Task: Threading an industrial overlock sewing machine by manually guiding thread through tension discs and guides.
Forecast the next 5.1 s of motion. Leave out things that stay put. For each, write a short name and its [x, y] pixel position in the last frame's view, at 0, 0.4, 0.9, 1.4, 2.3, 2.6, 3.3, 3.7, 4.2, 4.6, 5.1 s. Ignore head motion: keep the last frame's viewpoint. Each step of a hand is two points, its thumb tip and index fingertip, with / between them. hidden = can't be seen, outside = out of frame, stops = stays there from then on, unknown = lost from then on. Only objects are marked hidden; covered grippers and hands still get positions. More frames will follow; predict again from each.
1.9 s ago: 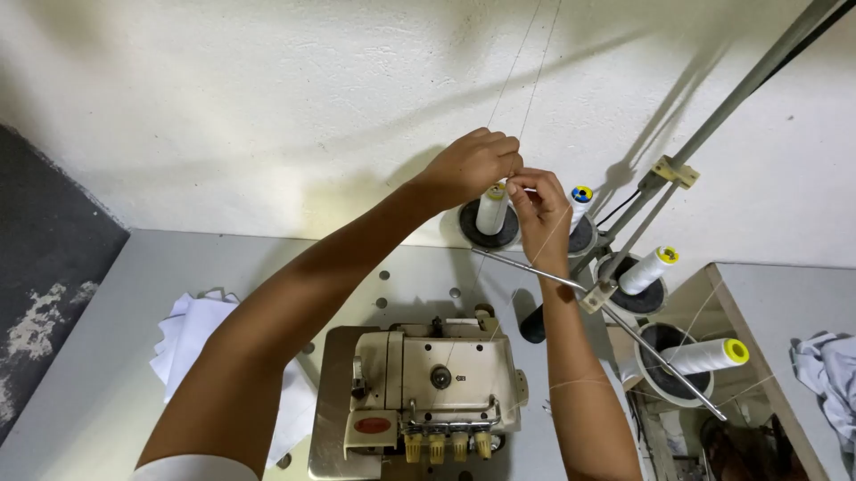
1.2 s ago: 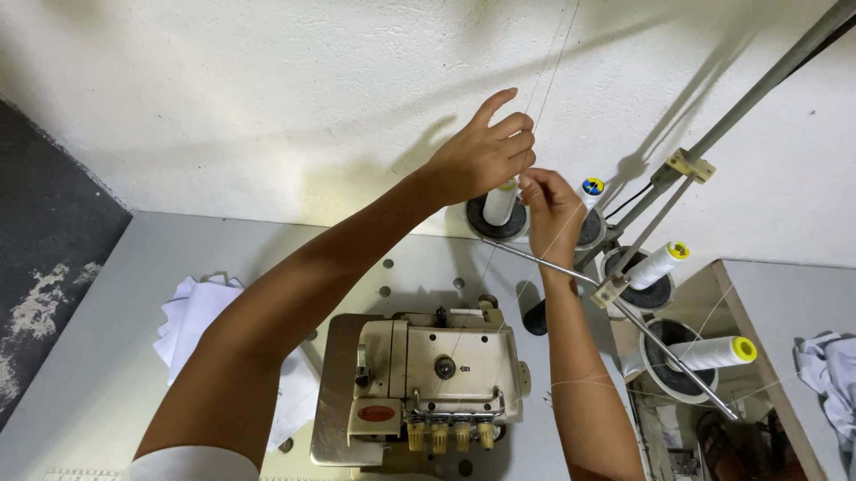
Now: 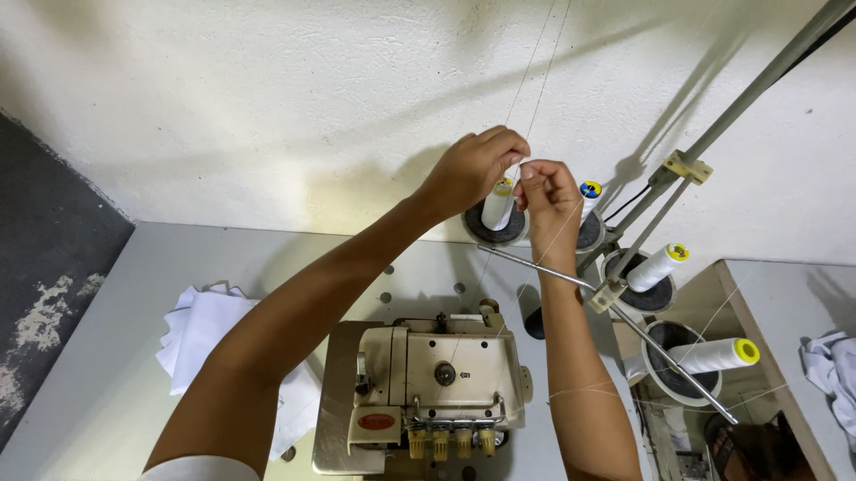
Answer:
white thread strand: [520, 163] [528, 171] [524, 169] [519, 165] [518, 159] [517, 161] [519, 162] [510, 163] [498, 154] [491, 143] [496, 149]
left hand: [519, 155]/[523, 156] [528, 180]/[526, 172] [512, 160]/[507, 160] [513, 160]/[511, 159] [511, 159]/[507, 161] [509, 159]/[504, 161] [518, 165]/[519, 159] [498, 153]/[496, 152] [490, 135]/[486, 144] [476, 125]/[477, 132] [486, 130]/[489, 136]
right hand: [528, 166]/[521, 169] [538, 163]/[533, 164] [551, 185]/[542, 187] [536, 170]/[530, 169] [525, 158]/[534, 151] [524, 159]/[521, 159] [526, 167]/[516, 174] [538, 166]/[522, 176] [530, 164]/[514, 174] [535, 158]/[524, 168] [524, 157]/[518, 171]

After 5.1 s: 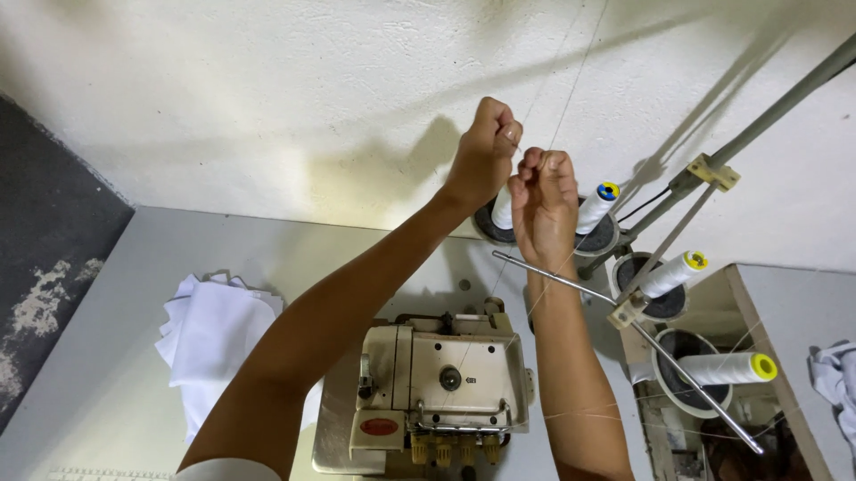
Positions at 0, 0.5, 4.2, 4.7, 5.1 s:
left hand: [512, 127]/[515, 133] [525, 153]/[523, 159] outside outside outside
right hand: [553, 157]/[545, 172] [554, 184]/[550, 176] outside outside outside

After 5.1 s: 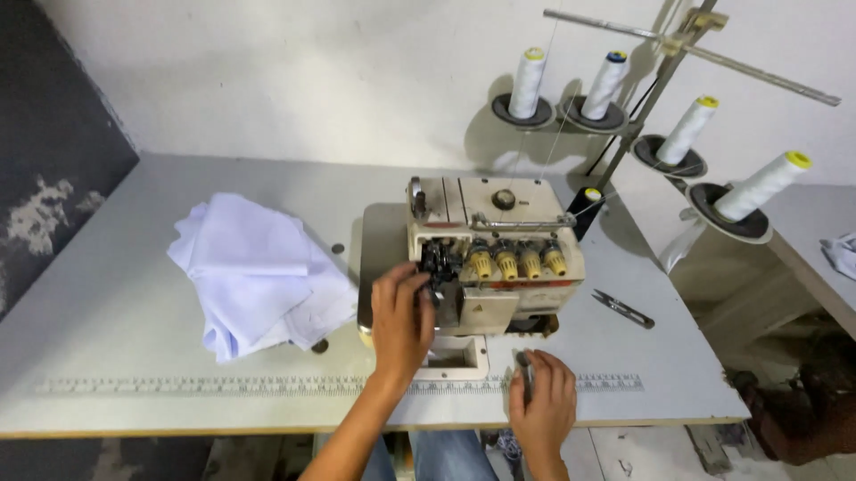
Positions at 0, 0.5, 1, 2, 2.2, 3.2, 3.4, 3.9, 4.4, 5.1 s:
white thread strand: hidden hidden hidden hidden hidden [512, 241] [512, 309] [484, 326] [475, 332] [470, 279]
left hand: [425, 293]/[425, 276] [405, 289]/[411, 276] [429, 263]/[428, 258] [407, 271]/[432, 262] [411, 269]/[431, 263] [456, 271]/[462, 263] [461, 267]/[459, 255] [454, 287]/[454, 285] [463, 256]/[462, 255] [454, 274]/[458, 275]
right hand: [519, 374]/[528, 354] [527, 378]/[528, 363] [520, 377]/[521, 364] [516, 374]/[519, 363] [508, 364]/[504, 355] [529, 252]/[514, 239] [527, 320]/[516, 308] [505, 333]/[490, 329] [493, 339]/[481, 334] [474, 285]/[469, 282]

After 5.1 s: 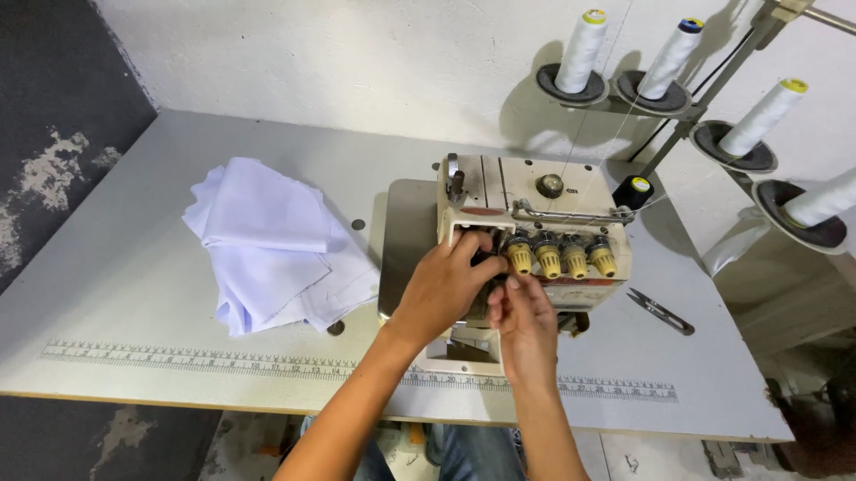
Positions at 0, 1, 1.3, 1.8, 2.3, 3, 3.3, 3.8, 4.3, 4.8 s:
white thread strand: [508, 274] [514, 291] [504, 297] [495, 338] [502, 337] [471, 386] [480, 388] [473, 389] hidden hidden
left hand: [492, 268]/[496, 269] [506, 294]/[511, 294] [488, 318]/[492, 320] [469, 313]/[478, 299] [498, 321]/[505, 327] [457, 404]/[471, 405] [474, 409]/[482, 412] [473, 415]/[482, 412] [386, 390]/[404, 369] [409, 221]/[416, 204]
right hand: [511, 280]/[505, 276] [528, 310]/[524, 287] [522, 286]/[519, 280] [508, 352]/[496, 352] [521, 369]/[502, 364] [607, 324]/[595, 324] [607, 233]/[606, 257] [588, 267]/[589, 251] [604, 282]/[611, 240] [606, 277]/[616, 234]

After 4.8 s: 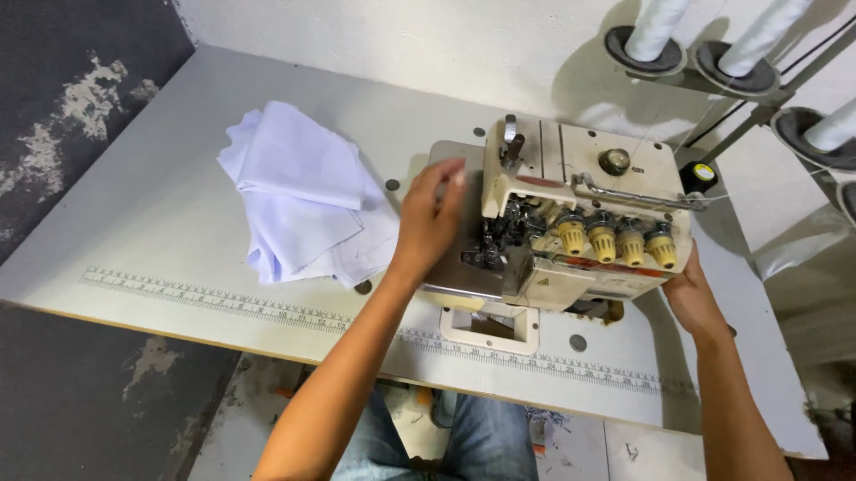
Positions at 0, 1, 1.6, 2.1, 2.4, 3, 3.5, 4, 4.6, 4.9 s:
metal presser foot arm: [484, 243] [484, 243] [484, 243] [474, 230] [432, 169] stops
left hand: [460, 179]/[467, 163] [525, 117]/[516, 128] [483, 143]/[496, 134] [482, 244]/[471, 192] [400, 199]/[416, 168] [471, 226]/[474, 216] [477, 241]/[481, 235] [482, 246]/[484, 237] [488, 248]/[488, 240] [483, 242]/[482, 236]
right hand: [658, 263]/[675, 218] outside [495, 125]/[510, 132] [493, 123]/[517, 133] [496, 116]/[519, 132] [774, 225]/[734, 246] [662, 236]/[648, 235] [669, 242]/[658, 238] [684, 239]/[677, 233] [691, 240]/[687, 233]

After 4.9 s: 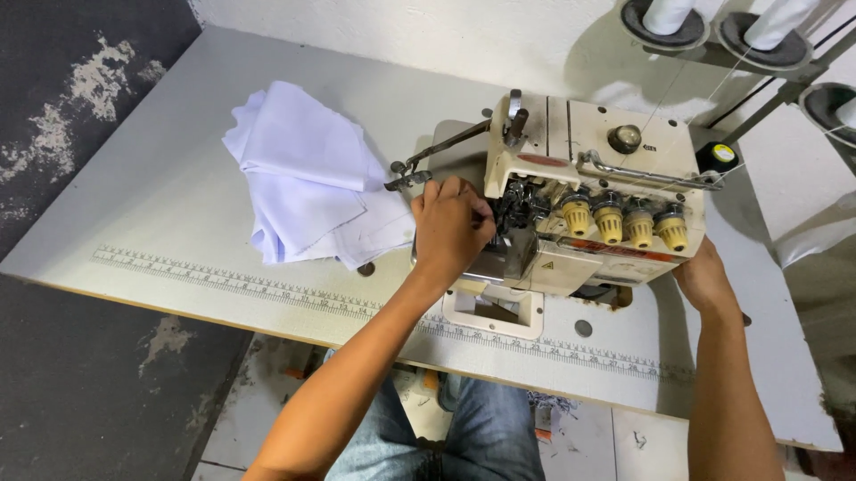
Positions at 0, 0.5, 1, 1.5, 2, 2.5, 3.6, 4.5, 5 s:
black thread snips: hidden hidden [694, 303] [684, 319] [538, 321] [524, 290] [507, 260] [619, 331] [628, 349]
white thread strand: hidden hidden hidden hidden [498, 227] [489, 227] [491, 224] [478, 249] hidden
left hand: [483, 225]/[483, 219] [486, 223]/[485, 220] [495, 230]/[490, 223] [489, 225]/[489, 224] [496, 232]/[493, 220] [483, 228]/[482, 224] [485, 227]/[483, 221] [463, 263]/[468, 263] unknown
right hand: [706, 225]/[702, 217] [719, 230]/[719, 221] [700, 309]/[706, 308] [704, 325]/[692, 329] [528, 329]/[536, 305] [512, 293]/[522, 285] [502, 261]/[514, 259] [616, 332]/[635, 318] [479, 391]/[477, 391]

